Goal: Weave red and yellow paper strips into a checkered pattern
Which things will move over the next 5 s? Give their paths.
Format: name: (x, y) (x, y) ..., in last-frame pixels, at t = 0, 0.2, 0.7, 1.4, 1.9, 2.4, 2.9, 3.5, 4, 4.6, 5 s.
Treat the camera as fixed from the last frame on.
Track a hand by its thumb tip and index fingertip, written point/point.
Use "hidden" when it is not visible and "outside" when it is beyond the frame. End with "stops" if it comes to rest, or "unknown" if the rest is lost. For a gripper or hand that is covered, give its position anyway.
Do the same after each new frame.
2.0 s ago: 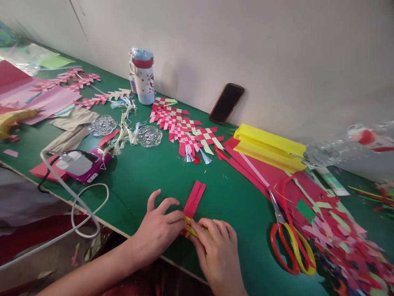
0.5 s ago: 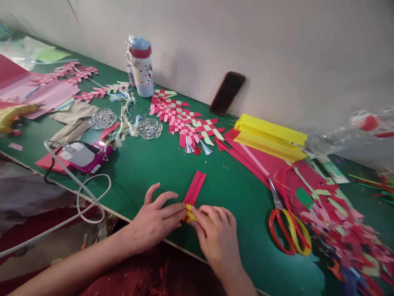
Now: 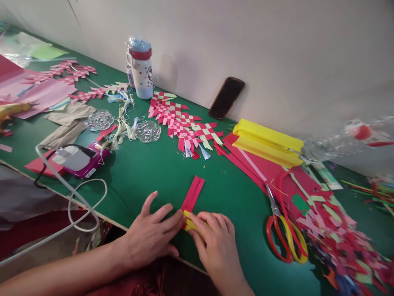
left hand: (180, 253)/(185, 220) (181, 253)/(185, 220) (182, 256)/(186, 217) (181, 252)/(186, 214) (180, 251)/(185, 214) (180, 249)/(185, 214) (180, 248)/(183, 216) (180, 250)/(186, 217) (177, 213)/(189, 203) (183, 219)/(186, 217) (184, 238)/(186, 216)
right hand: (194, 226)/(188, 216) (201, 210)/(196, 200) (203, 176)/(199, 169) (185, 188)/(187, 186) (191, 207)/(194, 197) (196, 193)/(196, 184) (194, 228)/(187, 219) (203, 222)/(202, 224) (206, 221)/(204, 218) (209, 223)/(203, 220) (208, 222)/(200, 221)

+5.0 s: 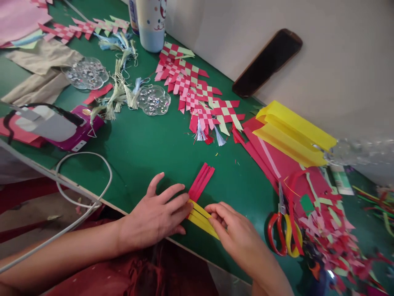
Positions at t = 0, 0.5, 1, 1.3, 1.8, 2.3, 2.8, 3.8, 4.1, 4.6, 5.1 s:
left hand: (186, 228)/(190, 206) (184, 227)/(191, 204) (184, 226)/(191, 204) (186, 221)/(187, 201) (186, 202)/(185, 202) (184, 203)/(185, 206) (185, 198)/(186, 205) (184, 195)/(185, 205) (184, 196)/(186, 204) (186, 198)/(189, 200) (182, 198)/(183, 206)
right hand: (214, 215)/(205, 213) (202, 207)/(203, 213) (198, 203)/(199, 209) (200, 206)/(199, 211) (201, 210)/(199, 215) (202, 215)/(197, 212) (204, 194)/(194, 186) (199, 205)/(200, 210) (203, 204)/(201, 217) (205, 204)/(201, 219) (204, 198)/(201, 206)

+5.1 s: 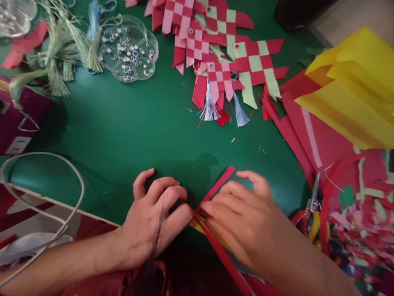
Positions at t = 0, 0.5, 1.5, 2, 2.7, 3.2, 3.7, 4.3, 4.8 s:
red and yellow woven paper strips: (199, 217) (200, 216) (200, 214) (203, 217) (204, 218) (203, 217) (205, 224) (208, 214) (206, 220)
left hand: (182, 203)/(183, 213) (188, 208)/(187, 209) (190, 209)/(188, 206) (193, 238)/(199, 226) (190, 240)/(200, 224) (192, 241)/(201, 225) (191, 235)/(205, 225) (188, 234)/(206, 219) (187, 236)/(205, 220)
right hand: (212, 211)/(208, 219) (218, 196)/(222, 200) (212, 223)/(210, 218) (209, 216)/(204, 212) (222, 225)/(220, 228) (220, 223)/(217, 226) (234, 254)/(226, 235) (231, 178)/(228, 165) (242, 220)/(238, 223)

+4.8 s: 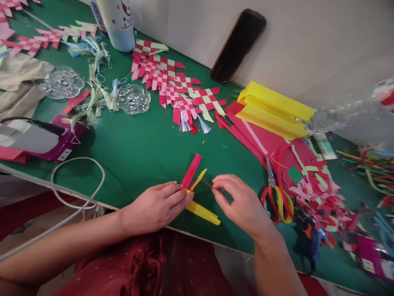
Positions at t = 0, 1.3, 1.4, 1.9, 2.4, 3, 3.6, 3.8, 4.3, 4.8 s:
left hand: (181, 206)/(192, 195) (182, 205)/(191, 201) (182, 205)/(191, 199) (182, 203)/(188, 197) (183, 203)/(184, 200) (182, 205)/(187, 201) (183, 207)/(183, 202) (185, 202)/(185, 200) (181, 220)/(187, 198) (180, 226)/(187, 198)
right hand: (216, 188)/(213, 190) (213, 178)/(210, 178) (210, 171)/(208, 171) (197, 195)/(193, 194) (193, 196)/(187, 188) (193, 198)/(190, 188) (192, 198)/(190, 188) (193, 198)/(190, 187) (193, 197)/(191, 187) (192, 202)/(188, 191)

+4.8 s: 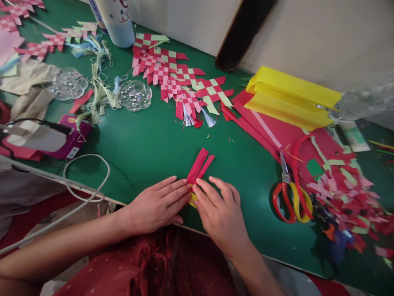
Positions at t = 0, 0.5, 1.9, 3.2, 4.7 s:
red and yellow woven paper strips: (193, 187) (192, 189) (188, 194) (194, 209) (217, 163)
left hand: (184, 222)/(191, 194) (181, 223)/(190, 187) (174, 221)/(187, 196) (192, 216)/(189, 214) (179, 170)/(186, 153)
right hand: (196, 199)/(192, 188) (199, 196)/(191, 187) (188, 216)/(185, 197) (200, 219)/(193, 210) (228, 172)/(216, 164)

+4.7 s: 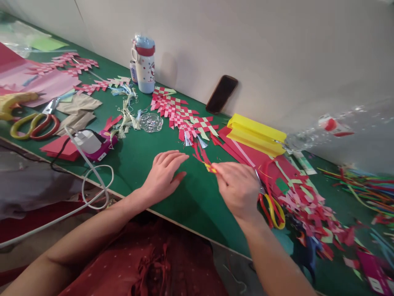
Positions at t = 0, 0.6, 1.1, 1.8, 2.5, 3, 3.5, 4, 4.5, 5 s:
red and yellow woven paper strips: (209, 166) (184, 194) (185, 196) (185, 196) (185, 196) (188, 195) (189, 197) (186, 197) (186, 193) (184, 193)
left hand: (183, 172)/(188, 160) (176, 213)/(182, 203) (176, 213)/(184, 204) (175, 212)/(182, 204) (176, 212)/(184, 205) (183, 229)/(188, 205) (183, 231)/(188, 206) (176, 221)/(180, 208) (176, 212)/(176, 195) (185, 235)/(187, 207)
right hand: (215, 171)/(208, 167) (187, 201)/(184, 196) (193, 201)/(191, 193) (194, 202)/(190, 194) (195, 205)/(189, 200) (197, 208)/(192, 202) (218, 207)/(211, 199) (198, 207)/(189, 203) (191, 212)/(185, 203) (193, 210)/(185, 202)

